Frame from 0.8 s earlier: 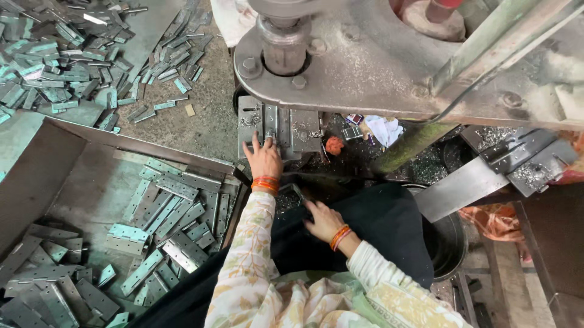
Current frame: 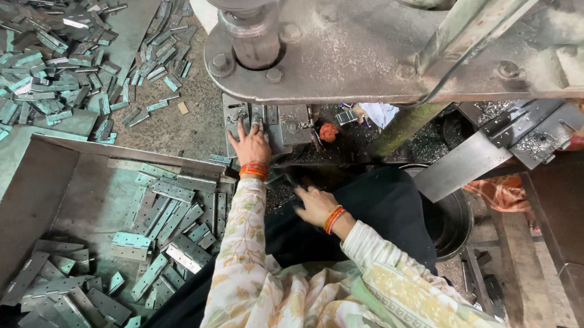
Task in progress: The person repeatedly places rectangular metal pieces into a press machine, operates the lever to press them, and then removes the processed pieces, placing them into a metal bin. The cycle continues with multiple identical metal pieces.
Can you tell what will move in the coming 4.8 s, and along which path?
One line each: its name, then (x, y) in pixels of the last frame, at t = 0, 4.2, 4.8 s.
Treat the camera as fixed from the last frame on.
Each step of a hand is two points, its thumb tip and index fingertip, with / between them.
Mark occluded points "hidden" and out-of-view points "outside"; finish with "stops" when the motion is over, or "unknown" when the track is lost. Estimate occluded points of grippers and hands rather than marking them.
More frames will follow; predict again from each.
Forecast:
press lever with black grip: (299, 185) (309, 190) (295, 174)
rectangular metal hinge: hidden (180, 254) (195, 235)
left hand: (263, 138)/(261, 131) (186, 255)/(165, 268) (185, 233)/(164, 247)

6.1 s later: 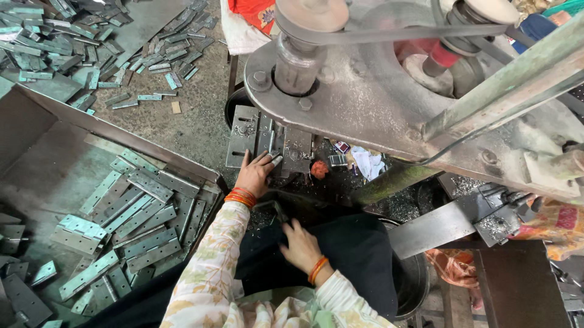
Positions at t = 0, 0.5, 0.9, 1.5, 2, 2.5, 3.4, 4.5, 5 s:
press lever with black grip: (282, 217) (280, 210) (284, 225) (284, 224) (283, 220) (283, 223) (281, 212) (295, 228) (284, 218)
rectangular metal hinge: (270, 143) (269, 142) (270, 140) (272, 137) (272, 131) (272, 130) (269, 163) (267, 162) (270, 149)
left hand: (267, 180)/(277, 159) (264, 166)/(263, 157) (263, 164)/(262, 156) (268, 156)/(269, 147) (268, 146)/(267, 140) (267, 142)/(267, 136) (264, 188)/(262, 178) (259, 175)/(251, 157) (267, 176)/(264, 166)
right hand: (281, 244)/(282, 224) (281, 235)/(284, 218) (282, 250)/(282, 231) (281, 250)/(280, 233) (283, 241)/(286, 224) (282, 247)/(280, 233) (280, 232)/(283, 215) (287, 182)/(285, 170) (285, 247)/(284, 223)

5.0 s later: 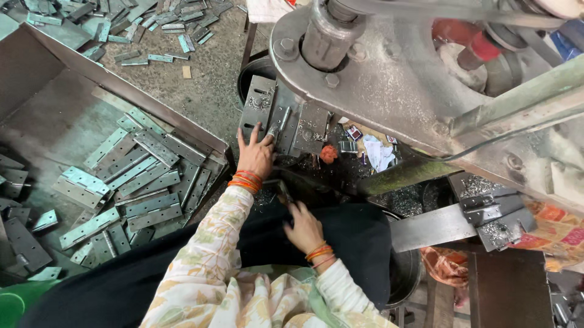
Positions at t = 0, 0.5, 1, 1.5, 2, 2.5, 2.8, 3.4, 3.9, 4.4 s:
rectangular metal hinge: (282, 126) (283, 116) (283, 118) (285, 117) (288, 104) (287, 105) (288, 103) stops
left hand: (274, 154)/(273, 143) (275, 139)/(274, 133) (278, 144)/(277, 138) (277, 141)/(277, 134) (286, 127)/(284, 121) (282, 130)/(281, 125) (284, 126)/(282, 119) (227, 150)/(217, 129) (179, 178)/(168, 168) (201, 180)/(196, 168)
right hand: (284, 226)/(286, 203) (286, 218)/(289, 199) (284, 214)/(289, 195) (284, 227)/(286, 210) (284, 224)/(287, 207) (288, 214)/(292, 195) (285, 225)/(285, 209) (291, 204)/(295, 187) stops

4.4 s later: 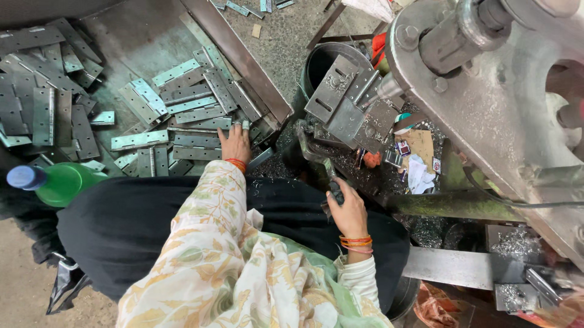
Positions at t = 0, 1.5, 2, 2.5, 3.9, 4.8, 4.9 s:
press lever with black grip: (333, 182) (337, 180) (334, 179) (320, 193) (323, 188) (326, 181) (322, 191)
rectangular metal hinge: (235, 133) (321, 125) (333, 121) (339, 117) (347, 106) (350, 98) (350, 98)
left hand: (247, 136)/(245, 124) (303, 130)/(294, 104) (313, 149)/(321, 133) (320, 139)/(323, 129) (333, 122)/(336, 116) (340, 107)/(343, 99) (341, 108)/(344, 99)
right hand: (328, 193)/(335, 177) (312, 191)/(321, 179) (311, 197)/(323, 180) (302, 212)/(312, 194) (306, 207)/(315, 190) (309, 203)/(318, 187) (305, 207)/(313, 192)

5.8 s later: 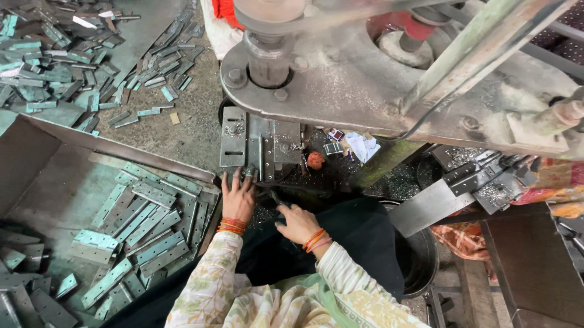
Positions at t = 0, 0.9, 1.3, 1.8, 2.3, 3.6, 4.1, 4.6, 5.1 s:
press lever with black grip: (277, 204) (289, 217) (289, 217) (285, 218) (281, 206) (284, 214) (285, 218) (280, 204) (277, 208)
rectangular metal hinge: (261, 159) (279, 155) (258, 151) (259, 144) (260, 136) (261, 129) (260, 124) stops
left hand: (253, 190)/(254, 178) (250, 160)/(245, 149) (262, 185)/(256, 167) (262, 173)/(258, 165) (258, 157)/(259, 151) (266, 152)/(264, 147) (265, 141)/(262, 135) (255, 160)/(249, 146) (174, 223)/(152, 213)
right hand: (278, 225)/(280, 209) (299, 167)/(303, 154) (275, 183)/(265, 167) (286, 242)/(284, 222) (286, 231)/(288, 212) (289, 233)/(287, 214) (290, 239)/(286, 222) (287, 220)/(287, 202) (285, 214)/(284, 199)

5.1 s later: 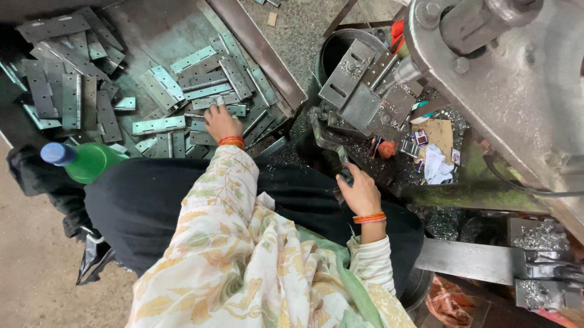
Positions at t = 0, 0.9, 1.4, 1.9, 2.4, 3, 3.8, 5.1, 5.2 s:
rectangular metal hinge: hidden (254, 108) (258, 107) (265, 105) (248, 116) (289, 94) (353, 103) (363, 93) (367, 88)
left hand: (234, 115)/(222, 92) (261, 119)/(266, 92) (262, 120)/(267, 88) (267, 114)/(272, 85) (248, 120)/(250, 95) (282, 98)/(283, 70) (333, 132)/(339, 117) (347, 111)/(349, 105) (351, 108)/(352, 104)
right hand: (338, 176)/(345, 162) (333, 179)/(341, 166) (332, 181)/(341, 166) (329, 179)/(338, 167) (323, 177)/(332, 165) (319, 178)/(329, 167) (324, 181)/(335, 167) (324, 191)/(336, 174) (329, 184)/(339, 169)

